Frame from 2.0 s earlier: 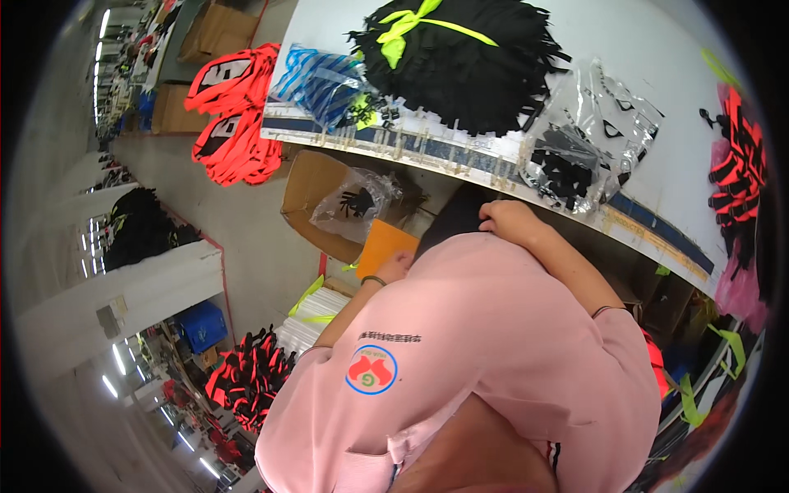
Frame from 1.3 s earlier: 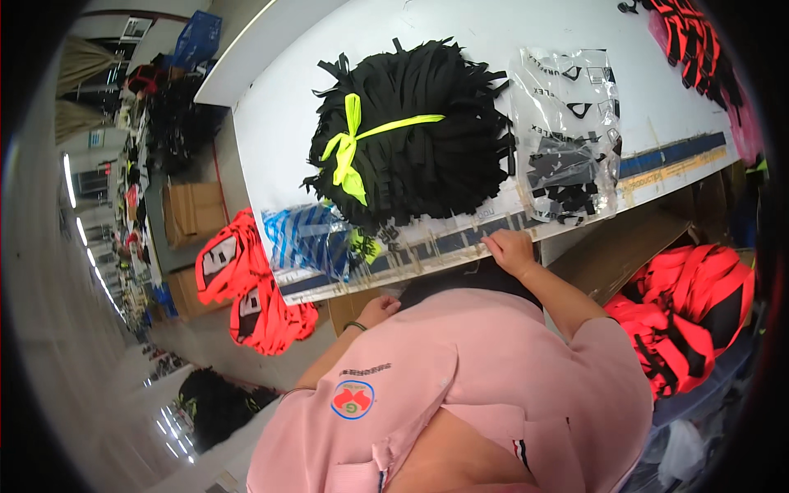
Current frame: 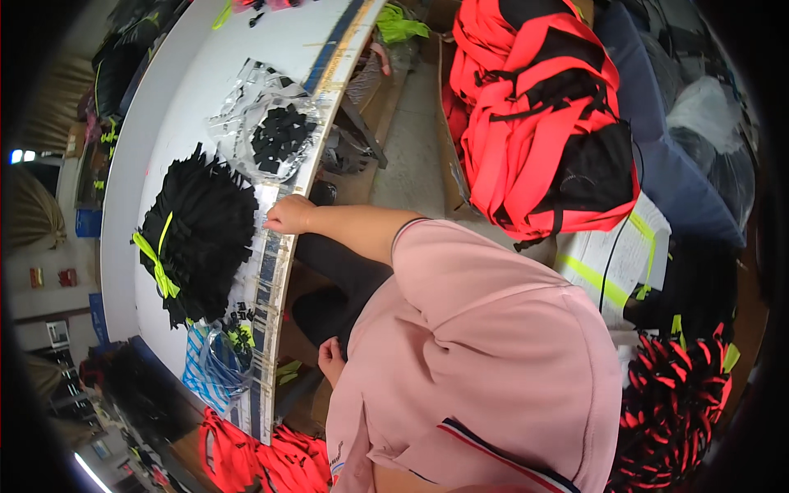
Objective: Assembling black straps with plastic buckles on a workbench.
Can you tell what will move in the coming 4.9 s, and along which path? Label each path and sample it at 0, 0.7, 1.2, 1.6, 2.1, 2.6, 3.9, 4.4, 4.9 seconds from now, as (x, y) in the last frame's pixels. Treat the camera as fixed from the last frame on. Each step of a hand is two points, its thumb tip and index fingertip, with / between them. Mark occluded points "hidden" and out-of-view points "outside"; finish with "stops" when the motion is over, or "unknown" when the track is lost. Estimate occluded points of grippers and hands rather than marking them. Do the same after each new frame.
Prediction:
black webbing strap: hidden hidden hidden (198, 261) (249, 283) (246, 295) (305, 308) (308, 308) (294, 305)
black plastic buckle: hidden hidden hidden hidden hidden (252, 319) (286, 305) stops
left hand: (333, 341)/(336, 341) (313, 335)/(313, 332) (285, 316)/(287, 310) (261, 322)/(267, 307) (305, 314)/(303, 318) (261, 316)/(254, 317) (292, 306)/(288, 305) (292, 309)/(287, 309) (292, 310)/(296, 308)
right hand: (266, 228)/(279, 226) (279, 222)/(283, 218) (194, 228)/(193, 210) (223, 271)/(227, 270) (267, 295)/(272, 301) (251, 301)/(251, 301) (288, 302)/(295, 300) (287, 296)/(293, 299) (288, 298)/(286, 298)

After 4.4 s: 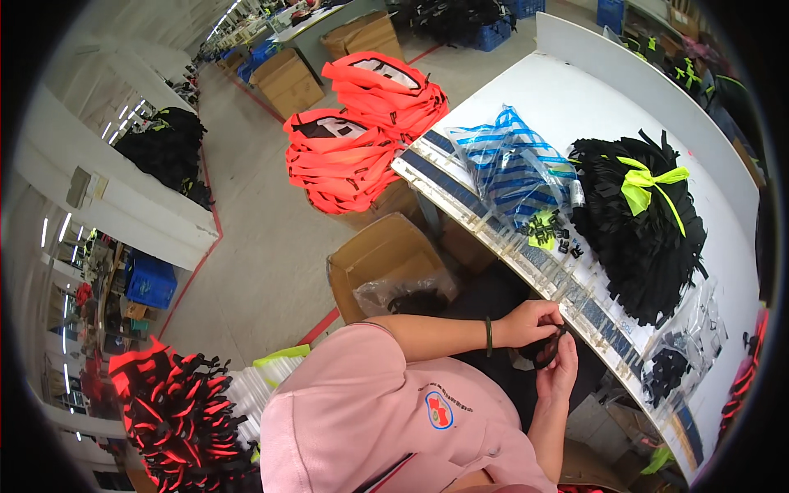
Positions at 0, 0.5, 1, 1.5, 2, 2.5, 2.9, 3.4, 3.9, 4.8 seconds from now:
black webbing strap: (547, 349) (558, 339) (572, 363) (558, 336) (551, 353) (547, 361) (545, 362) (543, 361) (544, 357) (547, 354)
black plastic buckle: (561, 328) (563, 331) (544, 291) (572, 330) hidden hidden hidden hidden hidden hidden
left hand: (554, 331)/(557, 326) (554, 334)/(553, 335) (553, 283)/(549, 285) (569, 337)/(571, 330) (561, 340)/(563, 333) (556, 343)/(556, 339) (555, 347)/(556, 343) (555, 346)/(556, 340) (555, 341)/(556, 335) (559, 337)/(559, 332)
right hand: (568, 335)/(561, 336) (567, 338)/(568, 334) (596, 443)/(600, 434) (567, 338)/(569, 344) (565, 342)/(562, 342) (561, 345)/(558, 340) (558, 346)/(555, 337) (560, 345)/(559, 342) (560, 343)/(557, 344) (565, 340)/(563, 343)

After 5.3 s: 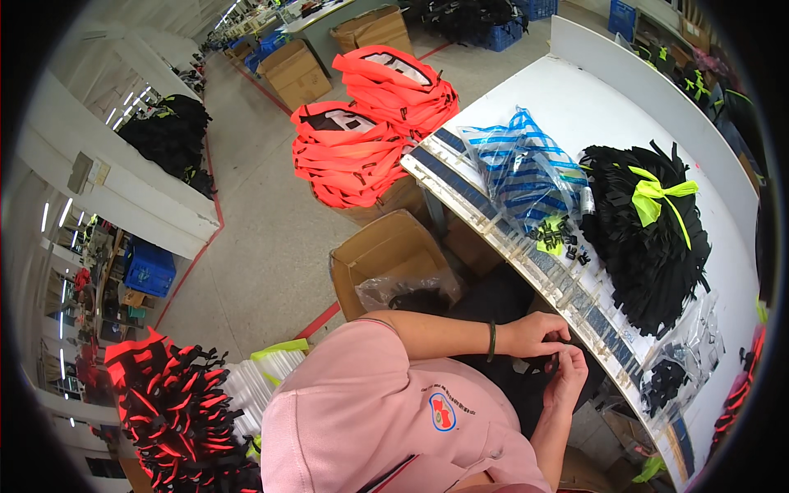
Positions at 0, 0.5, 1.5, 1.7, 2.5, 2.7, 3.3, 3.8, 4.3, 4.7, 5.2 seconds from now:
black webbing strap: (551, 357) (564, 347) (569, 348) (568, 348) (576, 348) (578, 345) (571, 344) (564, 362) (571, 354) (559, 354) (555, 332)
left hand: (561, 351)/(563, 340) (562, 356)/(567, 340) (563, 356)/(565, 351) (562, 355)/(565, 350) (563, 356)/(567, 350) (561, 355)/(565, 348) (547, 358)/(552, 351) (545, 367)/(550, 362) (549, 344)/(552, 342) (569, 342)/(567, 366) (561, 331)/(557, 345)
right hand: (565, 348)/(565, 350) (574, 345)/(581, 341) (586, 345)/(586, 344) (578, 346)/(577, 343) (588, 342)/(586, 344) (595, 341)/(591, 343) (594, 336)/(590, 337) (585, 350)/(582, 351) (606, 338)/(605, 337) (585, 338)/(589, 331) (674, 314)/(674, 313)

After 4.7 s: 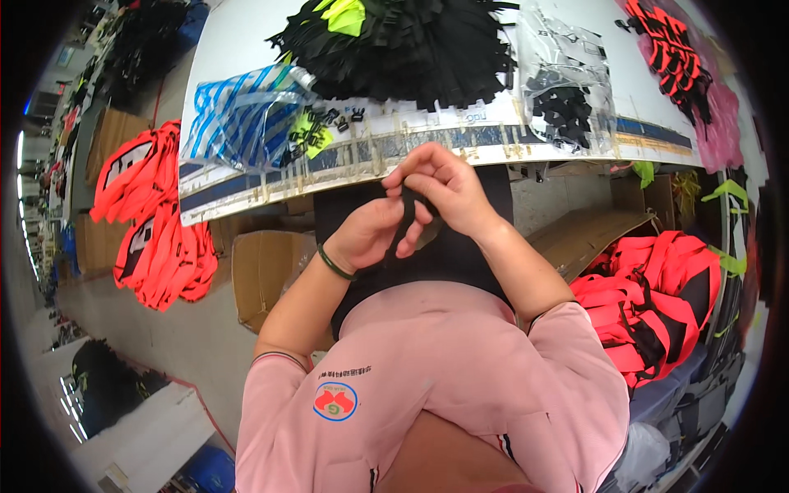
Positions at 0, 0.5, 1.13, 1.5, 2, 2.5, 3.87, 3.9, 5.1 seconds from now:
black webbing strap: (403, 222) (386, 204) (400, 205) (388, 198) (385, 186) (373, 186) (395, 194) (393, 195) (402, 210)
thin black stick tool: hidden hidden (515, 61) (518, 92) (422, 203) (413, 208) hidden hidden hidden
left hand: (398, 203)/(425, 221) (390, 198)/(403, 209) (400, 189)/(413, 202) (383, 179)/(402, 189) (371, 164)/(388, 167) (360, 167)/(378, 164) (388, 191)/(401, 202) (389, 192)/(401, 202) (399, 207)/(406, 220)
right hand: (412, 180)/(406, 172) (507, 55)/(507, 54) (519, 67)/(519, 53) (521, 105)/(517, 88) (399, 225)/(409, 219) (390, 226)/(395, 216) (541, 122)/(548, 120) (543, 120)/(550, 119) (539, 103)/(546, 101)

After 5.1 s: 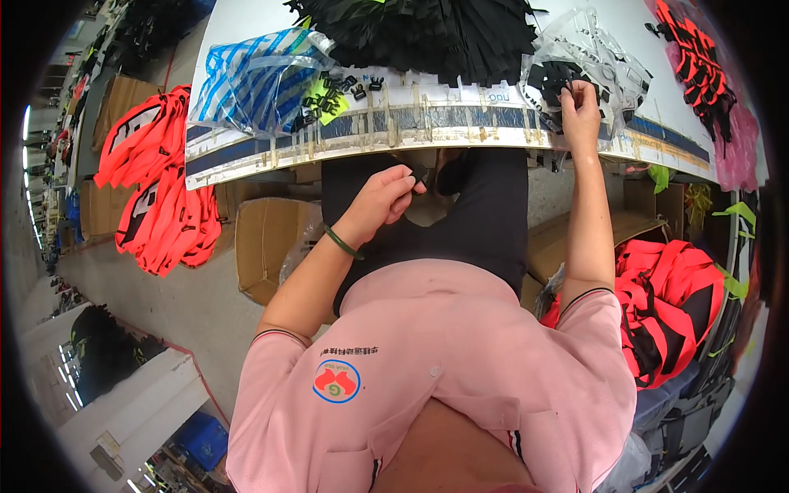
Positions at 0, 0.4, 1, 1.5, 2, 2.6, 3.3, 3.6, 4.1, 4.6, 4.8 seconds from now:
black webbing strap: (415, 182) (417, 187) (426, 191) (434, 176) (399, 175) (402, 179) (402, 181) (403, 177) (429, 219) (426, 194) (412, 180)
thin black stick tool: hidden hidden hidden hidden hidden hidden (435, 252) (440, 237) (446, 214) (452, 193) (465, 180)
small black loop piece: (570, 94) (461, 145) (426, 188) (435, 163) (404, 156) (407, 159) (408, 161) (417, 166) (430, 218) (436, 193) (417, 177)
left hand: (413, 179)/(419, 193) (416, 181)/(419, 193) (431, 195)/(437, 204) (428, 180)/(434, 180) (400, 165)/(401, 154) (401, 165)/(400, 152) (402, 169)/(400, 160) (409, 171)/(407, 161) (425, 243)/(423, 231) (429, 199)/(426, 194) (412, 183)/(404, 182)
right hand: (564, 90)/(570, 89) (471, 154)/(471, 146) (438, 190)/(431, 183) (443, 170)/(438, 157) (416, 183)/(410, 176) (414, 188)/(413, 179) (416, 188)/(415, 180) (426, 173)/(425, 178) (437, 220)/(446, 206) (442, 215)/(450, 203) (453, 209)/(457, 195)

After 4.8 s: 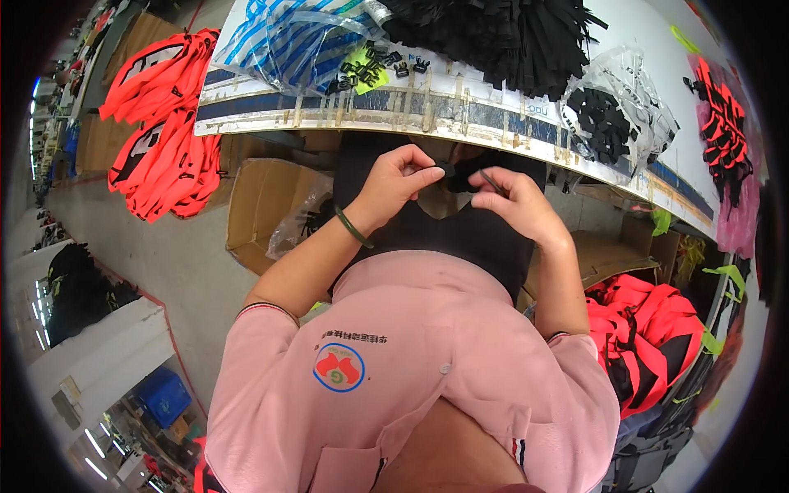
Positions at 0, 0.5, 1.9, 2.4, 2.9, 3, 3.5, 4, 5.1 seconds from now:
black webbing strap: (441, 171) (445, 190) (470, 156) (319, 203) hidden hidden hidden hidden hidden
thin black stick tool: (492, 184) (479, 173) (505, 194) (430, 161) (540, 43) (537, 42) (542, 68) (493, 127) hidden
small black loop piece: (448, 170) (450, 186) hidden hidden hidden hidden hidden hidden hidden
black webbing strap: hidden hidden hidden hidden hidden hidden hidden (489, 87) (457, 150)
left hand: (441, 175)/(433, 172) (440, 176)/(452, 174) (385, 185)/(389, 201) (314, 232)/(318, 220) (347, 178)/(350, 166) (371, 174)/(375, 160) (425, 196)/(432, 184) (460, 149)/(461, 142) (401, 90)/(395, 81)
right hand: (474, 209)/(480, 197) (456, 187)/(464, 189) (557, 127)/(551, 148) (417, 172)/(412, 172) (517, 38)/(534, 41) (513, 38)/(539, 33) (512, 67)/(525, 59) (472, 124)/(467, 124) (458, 155)/(463, 158)

